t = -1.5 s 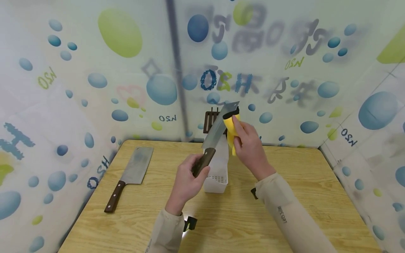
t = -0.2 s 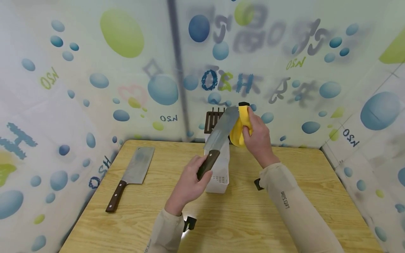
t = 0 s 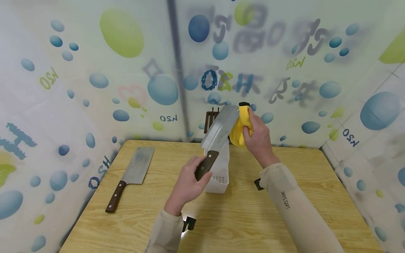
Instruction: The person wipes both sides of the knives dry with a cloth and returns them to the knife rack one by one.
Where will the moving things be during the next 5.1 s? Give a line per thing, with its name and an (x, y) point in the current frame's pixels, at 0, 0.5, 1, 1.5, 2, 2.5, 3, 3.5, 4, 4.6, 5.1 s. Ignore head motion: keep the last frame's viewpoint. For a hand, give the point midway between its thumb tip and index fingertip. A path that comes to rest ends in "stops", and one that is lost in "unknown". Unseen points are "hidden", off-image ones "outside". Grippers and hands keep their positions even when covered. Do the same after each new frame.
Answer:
yellow cloth with black trim: (241, 124) (242, 124) (242, 125) (238, 125) (234, 126) (230, 129) (227, 133) (224, 136) (227, 136) (233, 131) (237, 126)
right hand: (244, 116) (245, 116) (243, 118) (236, 122) (229, 128) (224, 133) (220, 138) (216, 144) (217, 143) (223, 135) (230, 130)

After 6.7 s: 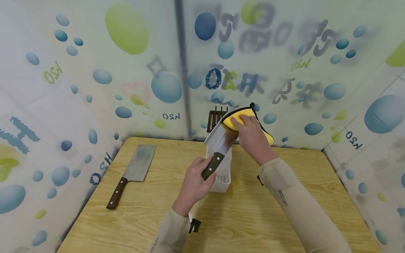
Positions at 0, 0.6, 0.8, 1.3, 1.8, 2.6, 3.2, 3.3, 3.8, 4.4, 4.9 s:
steel cleaver with dark wooden handle: (221, 139) (221, 140) (221, 140) (220, 140) (219, 139) (217, 138) (217, 138) (216, 138) (215, 137) stops
yellow cloth with black trim: (245, 122) (247, 118) (247, 118) (244, 121) (242, 124) (233, 131) (229, 135) (229, 135) (229, 136) (230, 141) (227, 145)
right hand: (233, 124) (235, 118) (235, 118) (230, 124) (226, 128) (217, 136) (211, 142) (211, 143) (214, 145) (217, 148) (213, 151)

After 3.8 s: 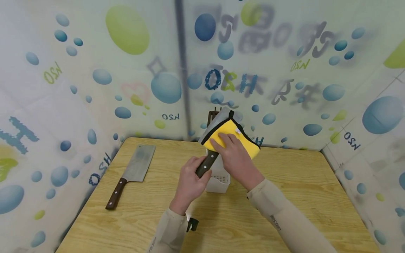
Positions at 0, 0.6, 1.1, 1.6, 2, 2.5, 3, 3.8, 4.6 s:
yellow cloth with black trim: (229, 136) (229, 141) (227, 145) (225, 149) (223, 152) (223, 151) (223, 149) (225, 143) (232, 129)
right hand: (214, 145) (216, 149) (213, 152) (212, 156) (211, 160) (210, 160) (211, 154) (214, 147) (224, 130)

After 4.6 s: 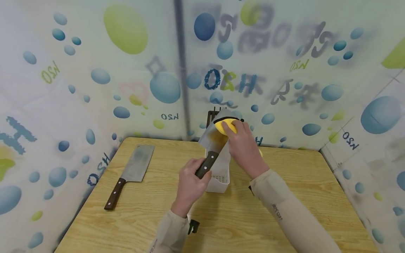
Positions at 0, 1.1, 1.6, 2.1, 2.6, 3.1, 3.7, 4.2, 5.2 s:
yellow cloth with black trim: (232, 129) (229, 134) (225, 137) (224, 136) (227, 131) (231, 126) (235, 123) (237, 121) (230, 128)
right hand: (224, 129) (213, 139) (208, 146) (208, 144) (212, 137) (214, 131) (220, 126) (223, 123) (215, 133)

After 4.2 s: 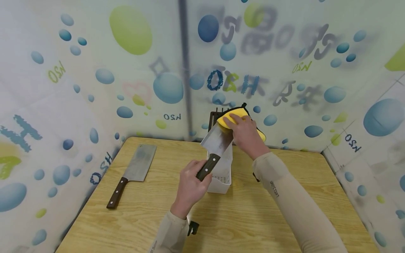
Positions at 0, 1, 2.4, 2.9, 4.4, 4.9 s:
yellow cloth with black trim: (239, 122) (232, 129) (221, 142) (220, 143) (223, 140) (226, 137)
right hand: (226, 124) (217, 134) (209, 151) (208, 153) (211, 147) (212, 143)

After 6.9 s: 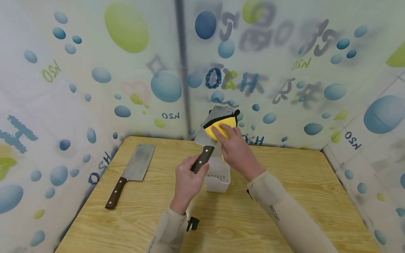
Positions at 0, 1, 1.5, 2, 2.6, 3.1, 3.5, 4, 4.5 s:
steel cleaver with dark wooden handle: (213, 133) (205, 133) (204, 132) (207, 130) (205, 129) (203, 130) (202, 127) (203, 123) (204, 120)
yellow cloth with black trim: (223, 129) (209, 139) (208, 140) (215, 138) (240, 134) (256, 135) (263, 140) (265, 149) (267, 161)
left hand: (203, 160) (200, 156) (200, 158) (200, 155) (198, 152) (195, 148) (193, 146) (191, 143) (190, 136)
right hand: (214, 135) (202, 149) (202, 151) (211, 145) (237, 136) (253, 139) (259, 144) (260, 154) (257, 161)

